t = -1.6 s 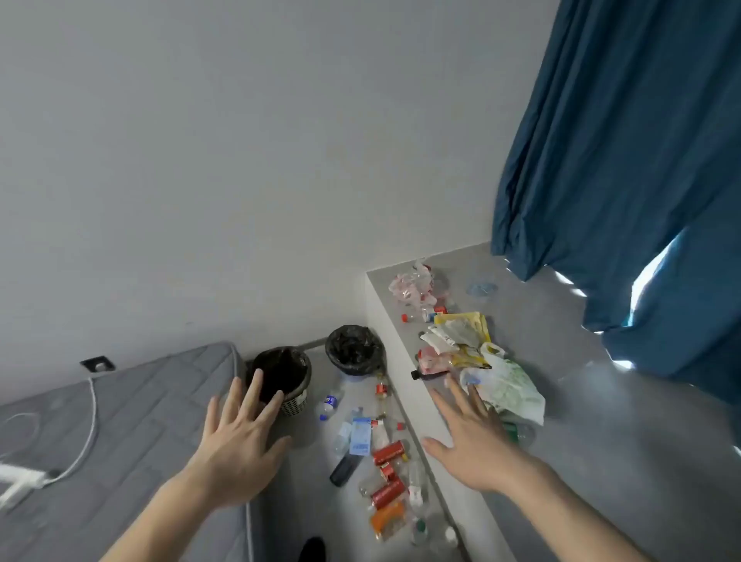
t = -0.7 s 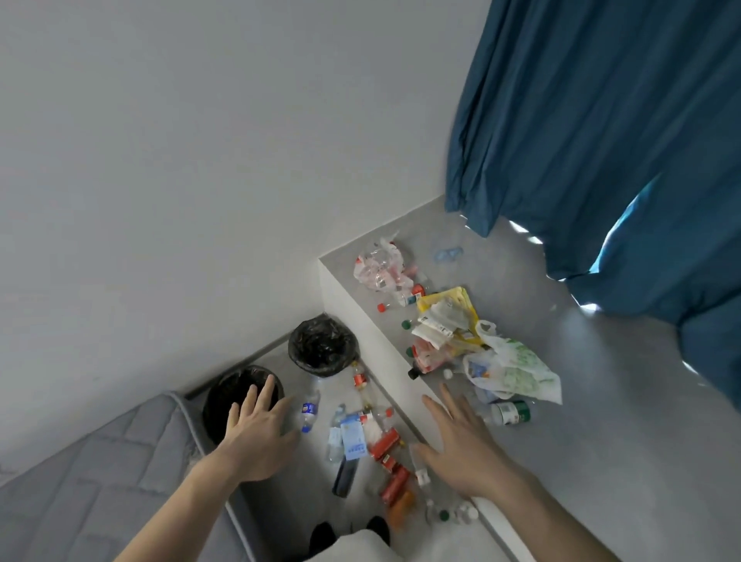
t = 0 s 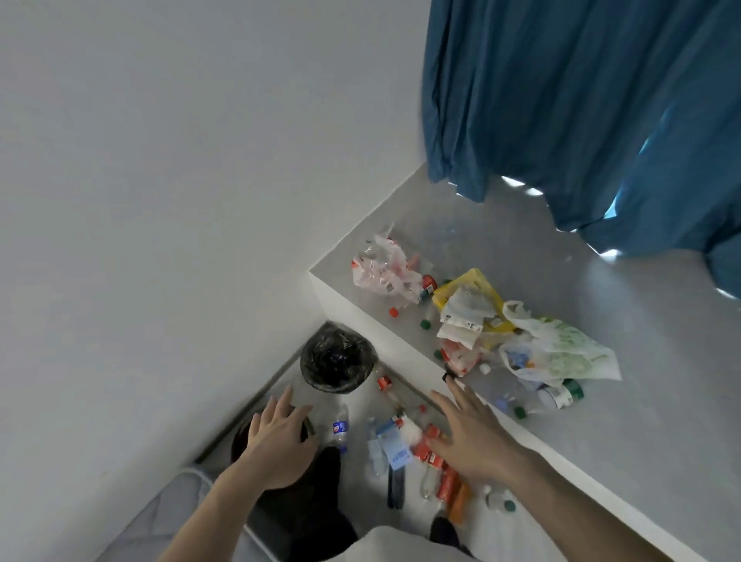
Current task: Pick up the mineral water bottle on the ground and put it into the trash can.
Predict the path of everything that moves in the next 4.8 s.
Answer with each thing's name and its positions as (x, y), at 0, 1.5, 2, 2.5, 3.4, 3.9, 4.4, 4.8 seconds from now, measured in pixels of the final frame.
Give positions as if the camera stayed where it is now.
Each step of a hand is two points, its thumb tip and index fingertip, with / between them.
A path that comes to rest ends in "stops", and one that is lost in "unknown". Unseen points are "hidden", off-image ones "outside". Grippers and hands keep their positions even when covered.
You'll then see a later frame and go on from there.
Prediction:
small clear bottle with dark blue cap and label: (340, 428) (340, 428) (340, 428) (346, 427) (355, 427) (327, 428) (287, 430) (247, 445)
clear water bottle with light blue cap: (375, 448) (375, 448) (375, 448) (375, 448) (370, 447) (368, 446) (340, 425) (281, 398)
left hand: (317, 431)/(312, 400) (356, 425)/(354, 422) (343, 457)/(350, 444) (345, 456)/(343, 455) (354, 458)/(355, 443) (344, 441)/(345, 433) (279, 433)/(284, 422) (235, 431)/(229, 426)
right hand: (426, 434)/(432, 385) (398, 449)/(410, 427) (373, 492)/(385, 468) (373, 485)/(383, 461) (361, 477)/(362, 457) (356, 469)/(363, 454) (329, 460)/(341, 449) (264, 426)/(287, 407)

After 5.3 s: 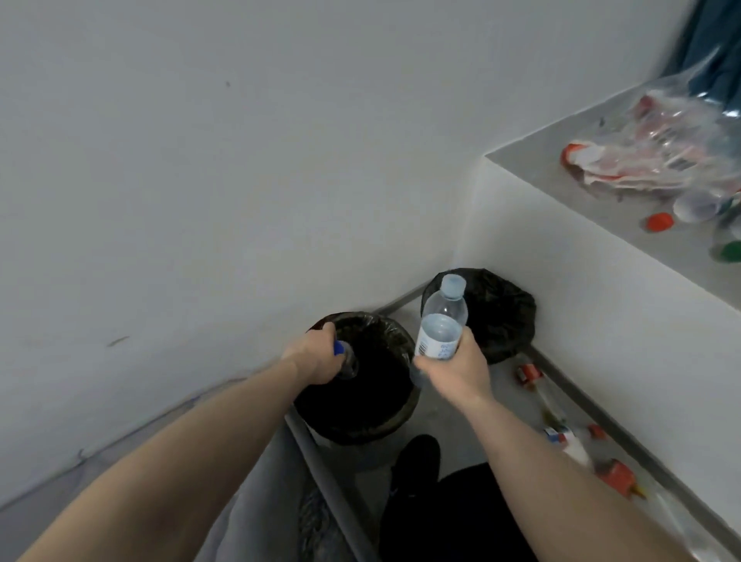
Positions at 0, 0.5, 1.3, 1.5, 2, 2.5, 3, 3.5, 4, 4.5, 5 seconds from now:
small clear bottle with dark blue cap and label: (346, 362) (347, 372) (365, 402) (365, 402) (365, 402) (365, 402) (365, 402) (361, 403) (358, 404) (381, 384) (377, 369)
clear water bottle with light blue cap: (440, 331) (442, 340) (415, 349) (405, 354) (361, 348) (364, 360) (361, 358) stops
left hand: (343, 353)/(329, 341) (348, 366)/(335, 358) (378, 327)/(376, 304) (409, 319)/(410, 295) (365, 333)/(362, 326) (356, 356)/(359, 342) (366, 368)/(374, 352) (385, 412)/(383, 400) (391, 411)/(390, 397) (380, 407)/(386, 395) (376, 397)/(385, 370)
right hand: (417, 360)/(441, 336) (416, 363)/(443, 342) (400, 383)/(420, 351) (396, 386)/(409, 354) (410, 386)/(415, 348) (423, 388)/(425, 357) (433, 393)/(428, 361) (419, 362)/(428, 336) (412, 372)/(421, 338) (410, 378)/(416, 333) (414, 381)/(413, 335)

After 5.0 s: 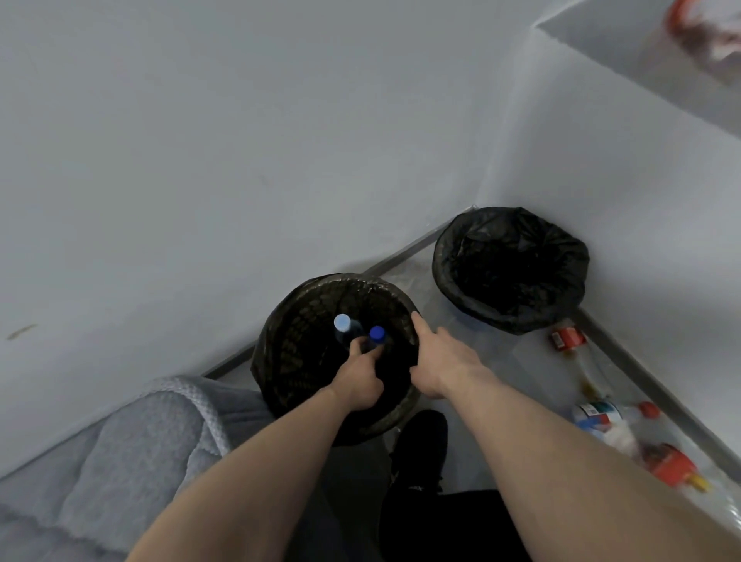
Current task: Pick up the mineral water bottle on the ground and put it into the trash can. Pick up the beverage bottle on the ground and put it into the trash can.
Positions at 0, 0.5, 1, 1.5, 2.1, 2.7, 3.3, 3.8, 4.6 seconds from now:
cola bottle with yellow cap and red label: (577, 352) (577, 352) (577, 352) (577, 352) (577, 352) (570, 348) (580, 354) (734, 388) (536, 183)
cola bottle with yellow cap and red label: hidden hidden hidden (683, 548) (683, 548) (681, 536) (714, 555) outside outside
left hand: (371, 380)/(384, 344) (363, 379)/(380, 347) (421, 347)/(434, 294) outside (666, 511)/(660, 470) (626, 398)/(603, 364) (624, 389)/(615, 388) outside (626, 300)/(568, 211)
right hand: (416, 369)/(417, 306) (420, 369)/(422, 305) (593, 428)/(599, 374) outside outside (682, 544)/(710, 532) (707, 545)/outside outside outside

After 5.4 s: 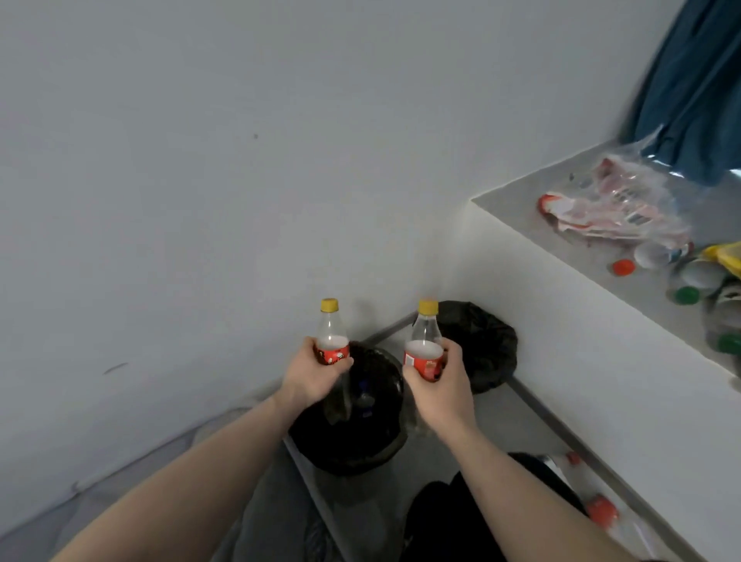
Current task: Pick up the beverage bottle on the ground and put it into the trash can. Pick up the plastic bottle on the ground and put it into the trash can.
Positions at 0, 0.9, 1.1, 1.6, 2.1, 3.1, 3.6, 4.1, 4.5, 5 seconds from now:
cola bottle with yellow cap and red label: (333, 358) (324, 385) (323, 386) (321, 390) stops
cola bottle with yellow cap and red label: (424, 365) (412, 373) (416, 374) (418, 378) (387, 392) (380, 412) (372, 405) stops
left hand: (353, 362)/(328, 350) (338, 387)/(319, 377) (331, 389)/(321, 381) (332, 377)/(337, 364) (291, 380)/(281, 399) (294, 382)/(279, 400) (292, 382)/(278, 402) (312, 389)/(303, 382) (544, 377)/(543, 348) outside/(733, 495)
right hand: (403, 360)/(427, 340) (403, 369)/(427, 354) (409, 369)/(432, 355) (411, 377)/(430, 361) (371, 397)/(387, 378) (376, 400)/(376, 388) (370, 407)/(370, 392) (423, 390)/(430, 358) (635, 458)/(640, 421) outside

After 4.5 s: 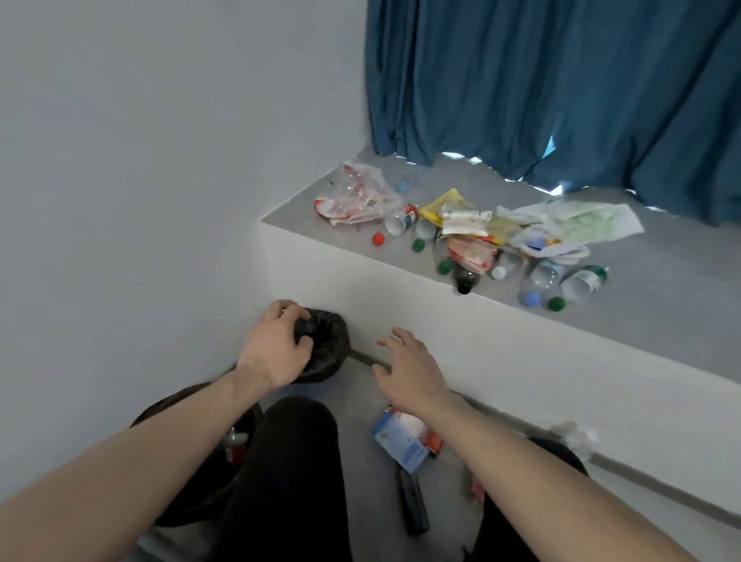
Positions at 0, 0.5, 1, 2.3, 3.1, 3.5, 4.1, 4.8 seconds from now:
clear water bottle with green cap: (565, 452) (565, 452) (565, 452) (581, 437) (588, 512) (705, 451) (702, 321) (337, 268)
clear bottle with white cap and red-white label: (575, 439) (575, 439) (575, 439) (605, 500) (593, 537) (739, 482) (698, 378) (454, 270)
left hand: (306, 339)/(306, 318) (451, 379)/(446, 359) (504, 397)/(510, 388) (579, 447)/(587, 446) (585, 523)/(592, 513) (704, 461)/(703, 454) (686, 330)/(662, 317) (333, 274)/(321, 263)
right hand: (378, 365)/(381, 339) (520, 422)/(519, 393) (579, 438)/(581, 424) (643, 522)/(643, 519) (602, 543)/(625, 558) outside outside/(720, 349) (470, 214)/(472, 213)

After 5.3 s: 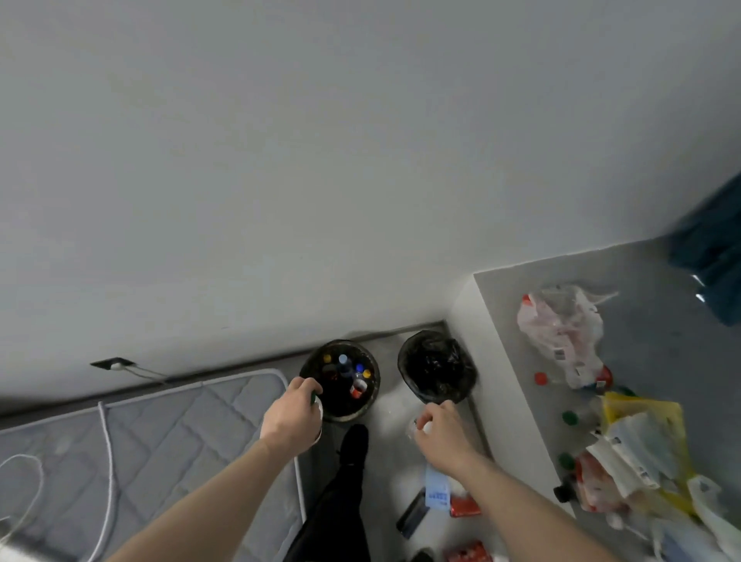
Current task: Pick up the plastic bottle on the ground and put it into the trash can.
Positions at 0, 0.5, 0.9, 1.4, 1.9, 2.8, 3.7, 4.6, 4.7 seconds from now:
clear water bottle with green cap: (316, 404) (319, 361) (329, 368) (326, 383) hidden hidden hidden hidden hidden
clear bottle with white cap and red-white label: (420, 429) (363, 371) (353, 384) (340, 391) (350, 378) stops
left hand: (313, 400)/(320, 391) (316, 355)/(323, 353) (329, 367)/(334, 365) (321, 382)/(330, 380) (315, 386)/(324, 383) (440, 498)/(448, 470) outside outside outside
right hand: (414, 427)/(420, 430) (362, 376)/(362, 369) (349, 384)/(349, 380) (332, 389)/(330, 387) (339, 397)/(335, 386) outside outside outside outside

